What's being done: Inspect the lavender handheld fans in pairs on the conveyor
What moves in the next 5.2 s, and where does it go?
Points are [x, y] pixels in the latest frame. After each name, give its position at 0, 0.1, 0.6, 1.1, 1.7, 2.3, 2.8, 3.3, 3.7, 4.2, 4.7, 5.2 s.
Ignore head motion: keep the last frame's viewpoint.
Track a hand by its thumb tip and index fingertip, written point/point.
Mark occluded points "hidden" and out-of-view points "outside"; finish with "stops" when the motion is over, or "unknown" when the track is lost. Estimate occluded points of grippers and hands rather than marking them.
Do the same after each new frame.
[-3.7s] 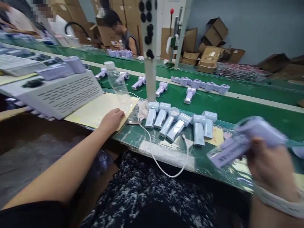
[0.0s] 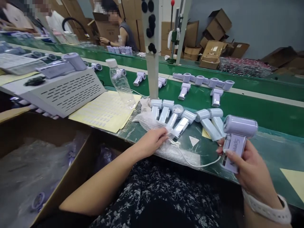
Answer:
lavender handheld fan: [237, 141] [219, 141] [165, 145] [133, 171] [93, 161] hidden hidden hidden hidden hidden hidden hidden
bubble wrap bag: [151, 123] [152, 125] [141, 131] [113, 134] [95, 161] hidden hidden hidden hidden hidden hidden hidden
light blue handheld fan: [184, 123] [184, 123] [184, 123] [184, 123] [184, 123] [184, 123] [185, 118] [175, 130] [157, 117] [148, 121] [138, 124] [142, 126]
lavender handheld fan: [217, 96] [217, 96] [217, 96] [217, 96] [217, 96] [227, 97] [243, 107] [190, 126] [173, 111] [160, 112] [154, 115] [158, 116]
white charging cable: [190, 164] [190, 164] [190, 164] [190, 164] [190, 164] [190, 164] [190, 164] [189, 168] [172, 184] [172, 187] [163, 179] [169, 185]
left hand: [167, 138]/[164, 140] [166, 138]/[167, 139] [152, 131]/[158, 125] [123, 143]/[135, 116] [82, 158]/[87, 160] unknown
right hand: [220, 148]/[223, 138] [207, 153]/[213, 139] [173, 155]/[166, 140] [148, 181]/[140, 160] [151, 158]/[141, 146] [225, 96]/[225, 96] [238, 114]/[234, 110] [208, 139]/[207, 141] [184, 161]/[182, 164] [168, 150]/[167, 164] [166, 150]/[166, 166] [173, 147]/[171, 160]

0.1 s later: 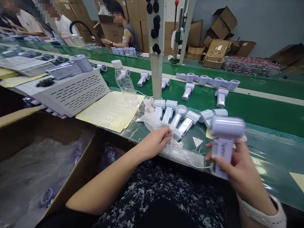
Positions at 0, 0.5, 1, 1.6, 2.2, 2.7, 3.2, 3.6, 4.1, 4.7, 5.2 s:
lavender handheld fan: [224, 143] [169, 145] [138, 171] [98, 159] hidden hidden hidden hidden hidden hidden hidden
bubble wrap bag: [156, 125] [145, 130] [118, 133] [100, 159] hidden hidden hidden hidden hidden hidden hidden
light blue handheld fan: [188, 124] [188, 124] [188, 124] [188, 124] [188, 124] [189, 119] [179, 131] [161, 117] [152, 121] [143, 124] [147, 126]
lavender handheld fan: [221, 96] [221, 96] [221, 96] [221, 96] [233, 97] [249, 108] [194, 127] [178, 112] [165, 112] [159, 115] [163, 116]
white charging cable: [190, 162] [190, 162] [190, 162] [190, 162] [190, 162] [190, 162] [191, 169] [174, 185] [175, 187] [167, 180] [172, 186]
left hand: [170, 139]/[170, 139] [155, 131]/[161, 125] [128, 142]/[140, 116] [87, 156]/[92, 158] unknown
right hand: [211, 155]/[218, 140] [176, 155]/[169, 140] [153, 181]/[144, 160] [155, 158]/[145, 146] [230, 96]/[230, 96] [244, 115]/[240, 111] [212, 141]/[211, 142] [187, 162]/[186, 165] [172, 151]/[171, 165] [169, 150]/[170, 166] [177, 147]/[174, 161]

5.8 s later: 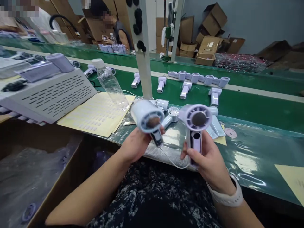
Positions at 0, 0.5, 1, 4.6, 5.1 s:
light blue handheld fan: [150, 122] [163, 132] [164, 134] [74, 153] [72, 160]
lavender handheld fan: [197, 130] [196, 135] [194, 137] [46, 128] outside
lavender handheld fan: [161, 84] [161, 84] [161, 84] [180, 86] [117, 118]
left hand: [152, 127]/[158, 126] [169, 149]/[169, 138] [170, 149]/[169, 140] [9, 151]/[68, 144] outside/[40, 163]
right hand: [183, 147]/[184, 133] [191, 147]/[185, 142] [191, 147]/[183, 145] [171, 91]/[173, 90] [116, 135]/[107, 135]

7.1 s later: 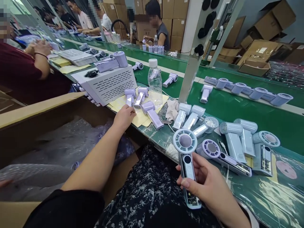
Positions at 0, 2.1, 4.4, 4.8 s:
light blue handheld fan: [188, 163] [216, 163] [159, 156] [125, 148]
bubble wrap bag: hidden [157, 164] [160, 153] [126, 148]
left hand: [135, 114]/[136, 116] [165, 135]/[162, 123] [153, 112]/[159, 97] [123, 141]/[126, 140]
right hand: [177, 178]/[180, 152] [195, 173]/[193, 156] [232, 195]/[247, 160] [263, 166]/[261, 155]

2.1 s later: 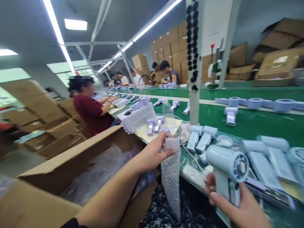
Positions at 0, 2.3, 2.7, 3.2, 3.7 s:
light blue handheld fan: [227, 177] [167, 160] [149, 170] hidden hidden
bubble wrap bag: [171, 174] [168, 159] [149, 170] hidden hidden
light blue handheld fan: [279, 157] [279, 157] [279, 157] [279, 157] [300, 151]
light blue handheld fan: [297, 161] [297, 161] [297, 161] [303, 154] outside
left hand: [175, 150]/[173, 141] [161, 132]/[164, 123] [147, 162]/[149, 162] unknown
right hand: [204, 184]/[206, 171] [221, 190]/[217, 157] [275, 179]/[274, 168] [279, 156]/[282, 163] [301, 159]/outside

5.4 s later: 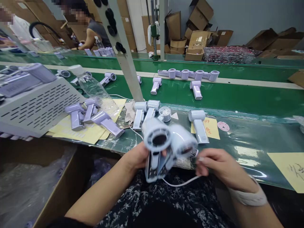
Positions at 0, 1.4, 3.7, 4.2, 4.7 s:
white charging cable: [177, 185] [159, 197] [153, 183] stops
light blue handheld fan: [156, 147] [117, 133] [89, 142] [185, 153] [143, 135]
light blue handheld fan: [177, 147] [134, 123] [107, 132] [180, 118] [191, 138]
lavender handheld fan: [196, 89] [196, 89] [191, 95] [209, 131] [209, 131]
lavender handheld fan: [156, 85] [156, 85] [183, 100] [202, 128] [202, 128]
left hand: [146, 151]/[165, 152] [81, 133]/[132, 134] [61, 139]/[75, 124] [169, 163]/[172, 143] [152, 148]/[154, 131]
right hand: [201, 161]/[203, 171] [146, 163]/[153, 181] [186, 106]/[192, 109] [175, 148]/[170, 132] [185, 150]/[181, 138]

